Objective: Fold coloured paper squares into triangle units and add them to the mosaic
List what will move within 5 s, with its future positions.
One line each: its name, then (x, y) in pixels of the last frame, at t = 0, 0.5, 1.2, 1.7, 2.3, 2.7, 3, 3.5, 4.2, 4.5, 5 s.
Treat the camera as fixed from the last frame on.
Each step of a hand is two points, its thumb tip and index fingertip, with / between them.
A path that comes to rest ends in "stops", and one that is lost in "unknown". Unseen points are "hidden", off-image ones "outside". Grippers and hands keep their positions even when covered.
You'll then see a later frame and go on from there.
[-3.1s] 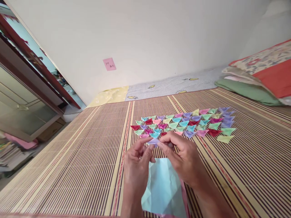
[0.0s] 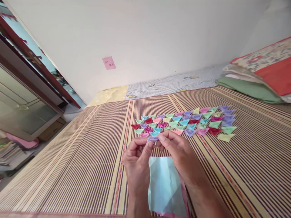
lavender folded origami paper: (154, 139) (155, 140) (153, 141) (154, 140) (154, 138) (151, 140) (151, 141) (149, 140) (149, 145) (152, 149) (154, 146)
left hand: (152, 140)/(150, 141) (154, 142)/(152, 144) (154, 141)/(152, 145) (154, 141)/(154, 149) (151, 141)/(151, 146) (151, 140)/(151, 147) (150, 142)/(149, 150) (146, 140)/(147, 147) (148, 143)/(149, 147) (153, 144)/(154, 151) (153, 142)/(153, 145)
right hand: (158, 135)/(157, 143) (159, 137)/(160, 145) (156, 139)/(157, 147) (158, 138)/(159, 147) (156, 139)/(157, 143) (155, 139)/(155, 148) (156, 140)/(158, 151) (155, 140)/(156, 150) (155, 140)/(152, 143) (154, 142)/(151, 147) (161, 135)/(161, 143)

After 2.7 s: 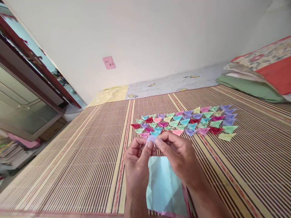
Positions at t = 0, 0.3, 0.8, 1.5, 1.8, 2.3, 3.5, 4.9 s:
lavender folded origami paper: (151, 140) (152, 141) (150, 139) (150, 145) (153, 149) (155, 146) (156, 141) (151, 138)
left hand: (151, 140)/(151, 147) (151, 142)/(150, 149) (147, 140)/(148, 146) (149, 142)/(149, 147) (153, 144)/(155, 151) (153, 141)/(154, 144) (152, 141)/(155, 139) (151, 140)/(152, 136)
right hand: (156, 139)/(155, 147) (157, 140)/(158, 150) (156, 140)/(156, 150) (156, 140)/(152, 142) (154, 141)/(152, 147) (161, 135)/(162, 143) (160, 141)/(157, 137) (155, 138)/(157, 141)

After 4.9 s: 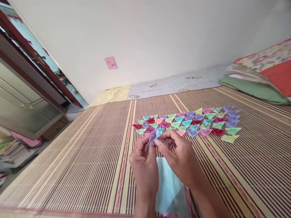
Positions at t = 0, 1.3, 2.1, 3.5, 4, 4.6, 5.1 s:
lavender folded origami paper: (153, 138) (154, 139) (153, 149) (153, 148) (151, 145) (158, 144) (159, 143)
left hand: (154, 140)/(154, 136) (152, 142)/(155, 135) (153, 146)/(154, 146) (152, 145)/(154, 148) (150, 144)/(156, 145) (155, 145)/(161, 147) (155, 145)/(163, 147)
right hand: (158, 139)/(160, 142) (162, 141)/(157, 142) (158, 143)/(154, 149) (160, 141)/(154, 145) (156, 143)/(154, 142) (162, 140)/(158, 141) (162, 139)/(158, 139)

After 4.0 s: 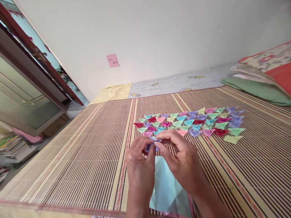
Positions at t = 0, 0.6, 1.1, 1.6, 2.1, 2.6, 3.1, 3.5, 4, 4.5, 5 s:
lavender folded origami paper: (154, 144) (161, 143) (161, 142) (159, 143) (158, 139) (157, 140) (158, 144) (153, 146) (151, 146) (147, 144) (146, 145)
left hand: (153, 143)/(158, 144) (157, 143)/(164, 146) (158, 144)/(165, 146) (154, 142)/(160, 142) (156, 144)/(166, 140) (157, 139)/(154, 131) (154, 137)/(155, 132) (148, 135)/(153, 132) (139, 133)/(153, 133) (134, 134)/(148, 132) (134, 135)/(149, 132)
right hand: (159, 141)/(156, 141) (165, 139)/(160, 140) (164, 138)/(161, 138) (163, 141)/(158, 138) (162, 139)/(157, 141) (163, 138)/(156, 138) (162, 138)/(156, 136) (160, 139)/(151, 140) (159, 140)/(150, 142) (157, 153)/(148, 153) (156, 153)/(149, 154)

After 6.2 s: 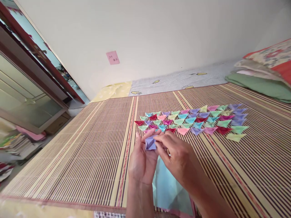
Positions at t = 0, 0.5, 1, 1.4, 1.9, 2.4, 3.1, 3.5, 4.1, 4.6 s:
left hand: (138, 133)/(153, 132) (139, 132)/(155, 131) (141, 130)/(157, 132) (143, 130)/(159, 131) (147, 134)/(161, 134) (144, 135)/(152, 134) (146, 131)/(157, 135) (147, 131)/(156, 137) (150, 131)/(162, 136) (146, 131)/(160, 134)
right hand: (159, 140)/(154, 144) (159, 139)/(152, 140) (157, 143)/(153, 149) (156, 143)/(152, 149) (161, 142)/(155, 145) (160, 142)/(150, 145) (160, 141)/(152, 145) (159, 144)/(155, 150) (162, 142)/(155, 146) (158, 140)/(152, 146)

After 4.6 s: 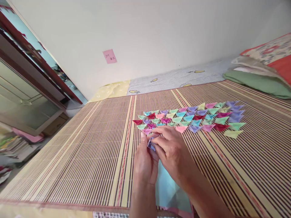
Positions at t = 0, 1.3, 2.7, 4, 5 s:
lavender folded origami paper: (151, 144) (154, 140) (154, 142) (159, 134) (167, 123)
left hand: (143, 130)/(158, 133) (152, 132)/(160, 131) (149, 132)/(152, 129) (129, 130)/(141, 131) (116, 139)/(116, 134)
right hand: (155, 139)/(150, 145) (157, 138)/(153, 143) (163, 135)/(158, 136) (171, 134)/(164, 139) (177, 123)/(174, 125)

